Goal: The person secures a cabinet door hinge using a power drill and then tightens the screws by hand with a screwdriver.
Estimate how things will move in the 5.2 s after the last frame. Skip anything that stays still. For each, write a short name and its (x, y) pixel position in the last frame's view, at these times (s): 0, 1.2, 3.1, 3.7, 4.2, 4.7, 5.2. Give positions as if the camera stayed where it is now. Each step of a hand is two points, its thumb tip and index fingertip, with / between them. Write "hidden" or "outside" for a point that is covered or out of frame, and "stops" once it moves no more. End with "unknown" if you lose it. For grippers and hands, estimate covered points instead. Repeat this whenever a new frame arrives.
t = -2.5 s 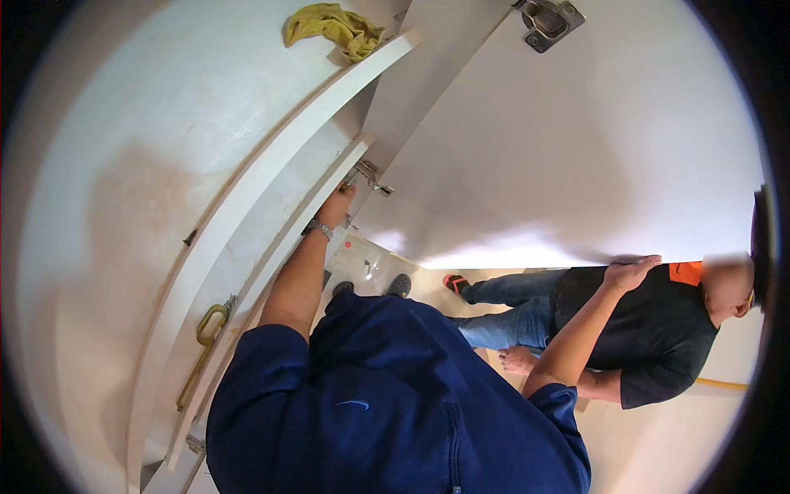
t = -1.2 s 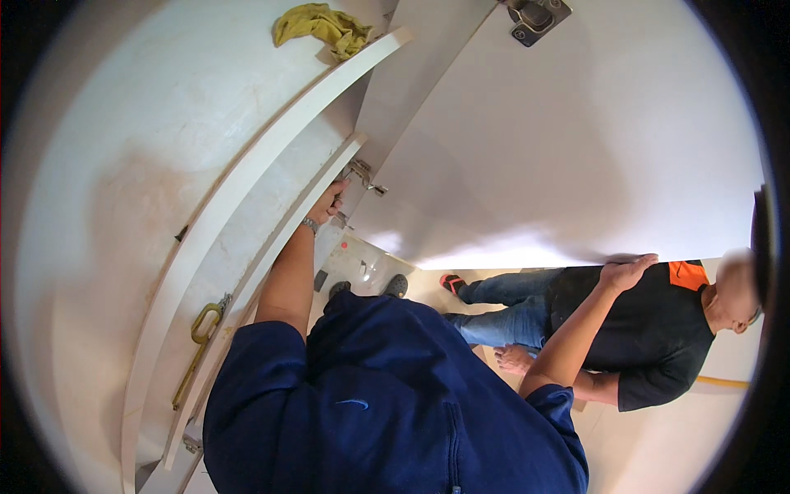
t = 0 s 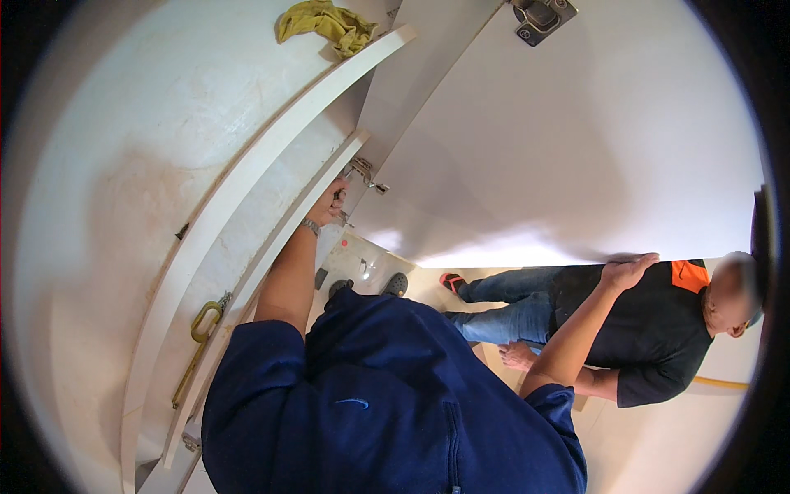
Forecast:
yellow and black cordless drill: hidden hidden (252, 311) (252, 311) (261, 307) (288, 316) (325, 269)
stubby black and yellow screwdriver: (342, 191) (340, 188) (258, 267) stops
left hand: (343, 176)/(342, 185) (340, 171)/(344, 185) (275, 332)/(271, 330) (237, 298)/(232, 290) (239, 289)/(240, 286) (297, 317)/(293, 310) (339, 275)/(338, 265)
right hand: (659, 256)/(651, 236) (661, 253)/(650, 233) (505, 322)/(503, 310) (589, 250)/(591, 237) (564, 235)/(571, 223) (572, 226)/(575, 214) (569, 235)/(570, 222)

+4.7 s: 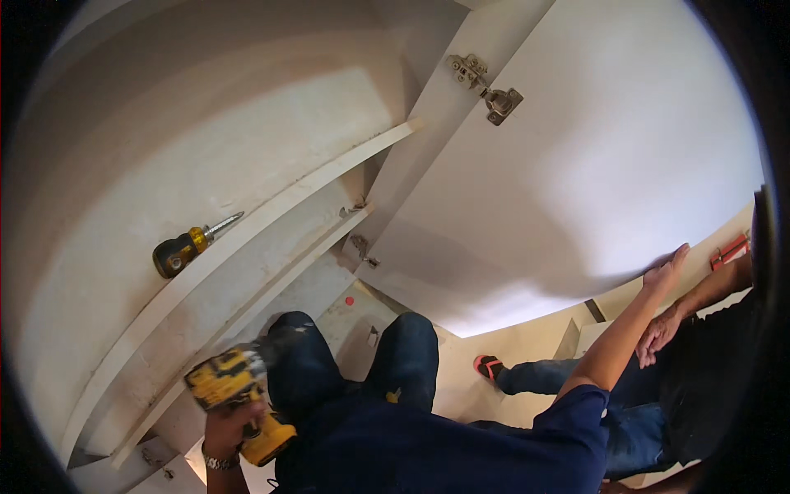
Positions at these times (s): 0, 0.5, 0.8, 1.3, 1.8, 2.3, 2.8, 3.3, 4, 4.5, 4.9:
yellow and black cordless drill: (239, 398) (348, 298) (355, 244) (365, 192) (320, 312) (227, 301) (217, 290) (216, 300) (201, 321) stops
stubby black and yellow screwdriver: (190, 247) (190, 247) (190, 247) (190, 247) (190, 247) (190, 247) (190, 247) (190, 247) (166, 255) (402, 99) (429, 66)
left hand: (257, 403)/(253, 388) (375, 325)/(376, 301) (394, 257)/(390, 231) (401, 194)/(400, 177) (335, 327)/(333, 286) (233, 271)/(230, 256) (191, 239)/(201, 238) (213, 286)/(201, 270) (153, 269)/(144, 253) (411, 108)/(397, 92) (431, 80)/(419, 68)

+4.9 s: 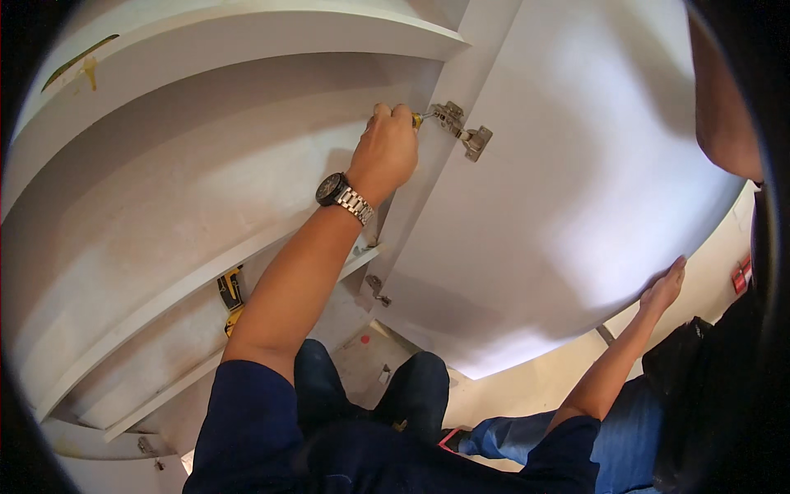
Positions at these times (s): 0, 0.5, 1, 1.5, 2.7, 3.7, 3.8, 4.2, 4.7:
stubby black and yellow screwdriver: (415, 120) (418, 120) (421, 120) (424, 120) (430, 122) stops
left hand: (412, 130)/(403, 122) (422, 123)/(425, 114) (416, 121)/(414, 118) (425, 129)/(412, 120) (429, 131)/(416, 127) (428, 129)/(418, 132) (428, 130)/(418, 129) (437, 117)/(425, 121) (432, 126)/(421, 123)

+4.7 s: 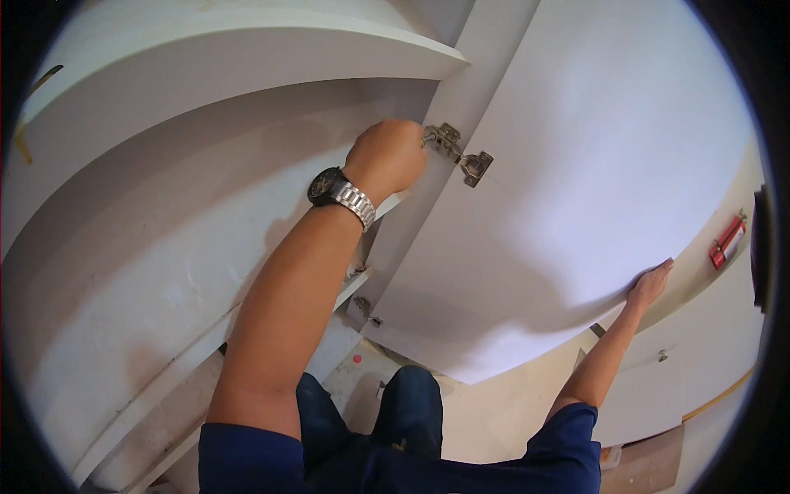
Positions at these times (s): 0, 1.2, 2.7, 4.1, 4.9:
yellow and black cordless drill: (217, 358) (217, 358) (217, 358) (262, 393) (360, 264)
stubby black and yellow screwdriver: (421, 142) hidden (290, 250) stops
left hand: (422, 150)/(409, 147) (423, 146)/(410, 156) (286, 226)/(279, 222) (266, 390)/(269, 380) (393, 246)/(392, 233)

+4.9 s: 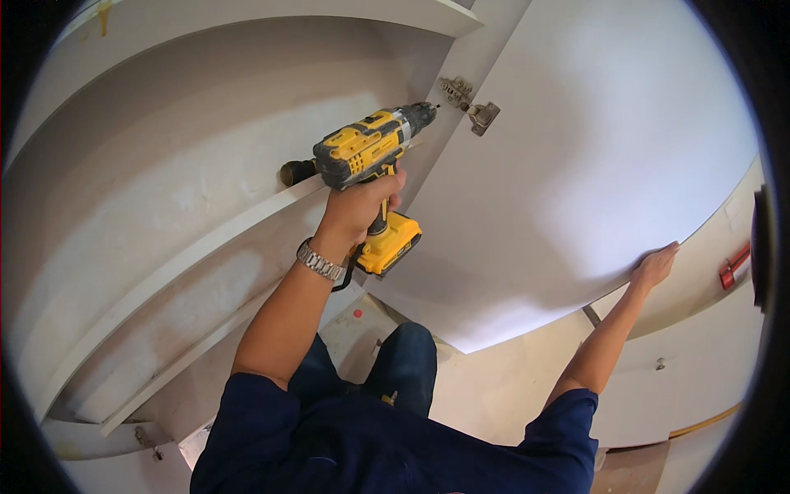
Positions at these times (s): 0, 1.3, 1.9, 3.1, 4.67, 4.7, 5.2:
yellow and black cordless drill: (370, 173) (391, 151) (392, 153) (392, 161) (376, 147) (375, 147) (381, 150)
left hand: (402, 175)/(401, 165) (413, 163)/(413, 154) (417, 165)/(415, 153) (420, 170)/(418, 159) (416, 143)/(410, 148) (416, 143)/(411, 148) (413, 137)/(414, 140)
right hand: (678, 242)/(673, 238) (677, 242)/(671, 240) (677, 243)/(672, 242) (677, 243)/(672, 241) (676, 241)/(671, 241) (677, 244)/(673, 244) (445, 131)/(437, 121)

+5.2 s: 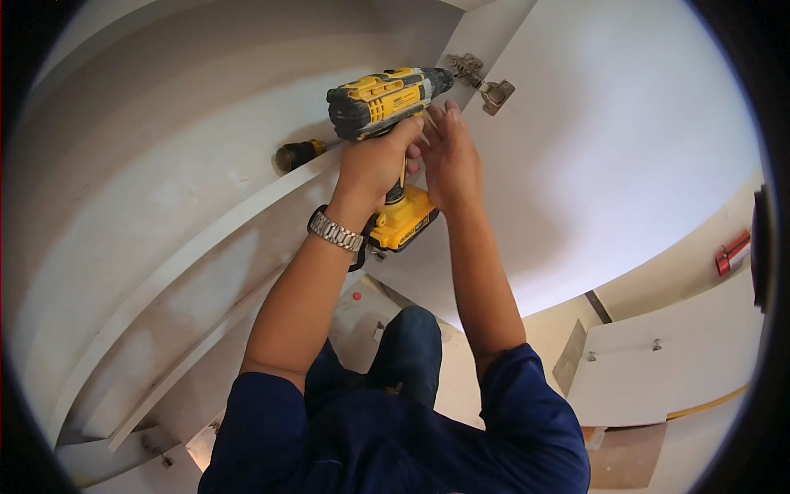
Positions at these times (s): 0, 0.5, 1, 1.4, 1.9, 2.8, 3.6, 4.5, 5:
left hand: (417, 117)/(418, 121) (412, 125)/(413, 123) (412, 129)/(412, 130) (414, 127)/(415, 130) (414, 131)/(412, 137) (418, 130)/(416, 134) (419, 128)/(416, 132) (419, 133)/(415, 137) (418, 137)/(417, 141)
right hand: (452, 111)/(440, 99) (452, 80)/(453, 68) (453, 85)/(454, 72) (454, 84)/(456, 72) (484, 67)/(491, 62) outside/(511, 7) outside/(506, 4) outside/(509, 12) outside/(511, 11)

